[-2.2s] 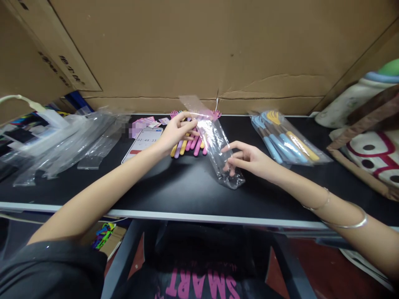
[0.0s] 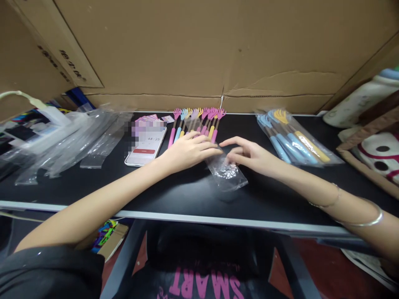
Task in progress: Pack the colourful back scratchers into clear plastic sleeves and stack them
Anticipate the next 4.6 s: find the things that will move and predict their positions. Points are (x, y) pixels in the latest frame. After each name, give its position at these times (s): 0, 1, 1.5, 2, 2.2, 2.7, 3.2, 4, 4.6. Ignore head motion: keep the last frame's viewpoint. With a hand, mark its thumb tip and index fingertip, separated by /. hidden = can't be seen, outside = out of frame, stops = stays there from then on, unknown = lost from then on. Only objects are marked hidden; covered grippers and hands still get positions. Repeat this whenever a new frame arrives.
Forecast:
clear plastic sleeve: (212, 153) (211, 157) (212, 157) (212, 153) (212, 151) (208, 146) (206, 146) (206, 146) (197, 144)
pink back scratcher: (217, 128) (239, 142) (250, 149) (271, 130) (281, 133) (291, 168) (283, 184) (276, 180) (271, 166)
left hand: (209, 153)/(221, 152) (205, 157)/(218, 154) (209, 167)/(227, 153) (229, 166)/(241, 158) (233, 158)/(237, 155) (226, 151)/(231, 148) (226, 154)/(234, 148) (224, 154)/(235, 151) (229, 154)/(237, 144)
right hand: (225, 155)/(220, 147) (239, 142)/(245, 147) (245, 148)/(251, 149) (266, 131)/(270, 136) (278, 137)/(284, 140) (298, 179)/(307, 179) (295, 197)/(299, 195) (286, 189)/(290, 189) (280, 173)/(284, 171)

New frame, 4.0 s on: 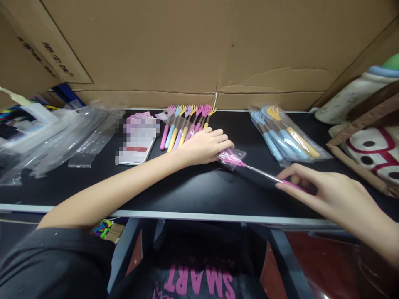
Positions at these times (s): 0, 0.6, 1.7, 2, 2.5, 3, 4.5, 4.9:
clear plastic sleeve: (199, 143) (190, 141) (177, 134) (177, 140) (170, 138) (180, 143) (203, 143) (212, 138)
pink back scratcher: (267, 175) (262, 161) (234, 142) (225, 145) (226, 143) (220, 147) (224, 146) (229, 140)
left hand: (218, 150)/(229, 147) (222, 151)/(230, 140) (201, 146)/(208, 129) (203, 150)/(211, 137) (200, 144)/(204, 132) (204, 147)/(212, 140) (198, 146)/(205, 136) (187, 142)/(194, 123)
right hand: (276, 184)/(281, 184) (271, 168)/(275, 166) (247, 147)/(249, 145) (236, 150)/(240, 147) (248, 152)/(248, 147) (240, 153)/(240, 150) (242, 154)/(243, 148) (249, 147)/(251, 142)

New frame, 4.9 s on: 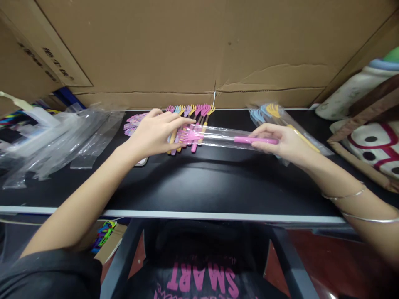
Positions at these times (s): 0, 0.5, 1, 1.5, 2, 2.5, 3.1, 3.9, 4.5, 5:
clear plastic sleeve: (211, 137) (215, 136) (218, 139) (224, 141) (227, 138) (229, 140) (230, 141) (233, 128) (233, 130) (239, 125)
pink back scratcher: (228, 139) (228, 137) (226, 139) (224, 141) (228, 138) (228, 139) (223, 139) (225, 130) (225, 131) (226, 123)
left hand: (186, 142)/(192, 123) (184, 141)/(187, 124) (188, 146)/(187, 130) (189, 151)/(193, 132) (184, 149)/(188, 128) (184, 149)/(188, 128) (186, 143)/(190, 128) (183, 139)/(187, 124) (184, 133)/(188, 124) (188, 124)/(183, 122)
right hand: (248, 145)/(250, 140) (254, 142)/(253, 139) (249, 141)/(252, 140) (249, 141)/(256, 140) (252, 139)/(263, 140) (252, 141)/(263, 141) (247, 142)/(251, 144) (273, 117)/(256, 124) (270, 120)/(254, 125) (278, 124)/(266, 120)

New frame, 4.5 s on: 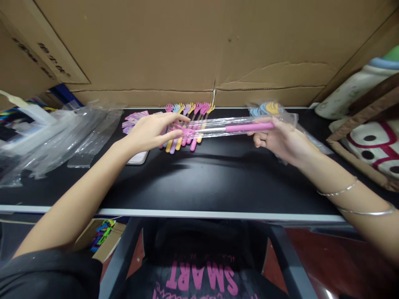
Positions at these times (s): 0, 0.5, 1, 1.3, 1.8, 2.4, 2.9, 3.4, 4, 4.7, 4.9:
clear plastic sleeve: (232, 128) (238, 123) (238, 133) (236, 142) (233, 140) (230, 142) (230, 140) stops
pink back scratcher: (224, 130) (225, 122) (236, 129) (236, 138) (234, 139) (231, 141) (230, 140) stops
left hand: (183, 132)/(187, 122) (186, 122)/(182, 120) (222, 111)/(221, 113) (229, 122)/(231, 122) (231, 149)/(225, 147) (228, 173)/(222, 164) (228, 166)/(219, 162) (226, 160)/(220, 160) (224, 160)/(223, 160) (221, 158)/(223, 157) (220, 160)/(225, 159)
right hand: (269, 119)/(253, 123) (277, 122)/(265, 119) (249, 157)/(249, 151) (236, 169)/(239, 165) (233, 167)/(235, 164) (233, 181)/(235, 171) (236, 165)/(236, 168) (234, 160)/(238, 163) (228, 159)/(232, 157) (233, 156)/(229, 156) (239, 160)/(228, 158)

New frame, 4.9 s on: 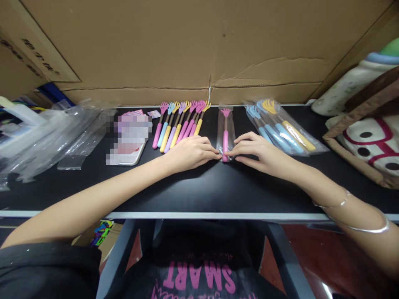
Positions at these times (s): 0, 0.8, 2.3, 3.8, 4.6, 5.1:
clear plastic sleeve: (226, 135) (225, 134) (228, 142) (218, 154) (218, 138) (276, 84)
pink back scratcher: (226, 135) (225, 134) (228, 141) (216, 153) (218, 139) (278, 87)
left hand: (215, 159)/(221, 158) (212, 165)/(221, 159) (207, 142)/(207, 145) (214, 151)/(206, 152) (213, 145)/(213, 144) (208, 147)/(211, 149)
right hand: (234, 159)/(223, 157) (242, 176)/(224, 158) (226, 133)/(228, 137) (225, 142)/(225, 140) (218, 146)/(219, 136) (278, 97)/(274, 81)

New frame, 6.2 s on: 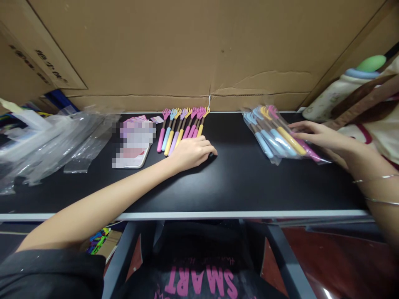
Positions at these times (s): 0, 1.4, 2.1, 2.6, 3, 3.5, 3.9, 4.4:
clear plastic sleeve: (90, 145) (90, 145) (90, 145) (90, 141) (87, 139) (163, 52) (206, 114) (201, 131)
left hand: (209, 150)/(213, 154) (209, 150)/(214, 153) (129, 122)/(129, 118) (102, 155)/(97, 148) (93, 144)/(87, 147) (164, 99)/(158, 99) (213, 131)/(208, 131) (202, 129)/(199, 130)
right hand: (291, 134)/(285, 128) (222, 147)/(218, 147) (224, 149)/(218, 147) (223, 151)/(218, 147) (224, 150)/(217, 147) (220, 148)/(215, 142) (216, 147)/(219, 139) (216, 151)/(217, 141)

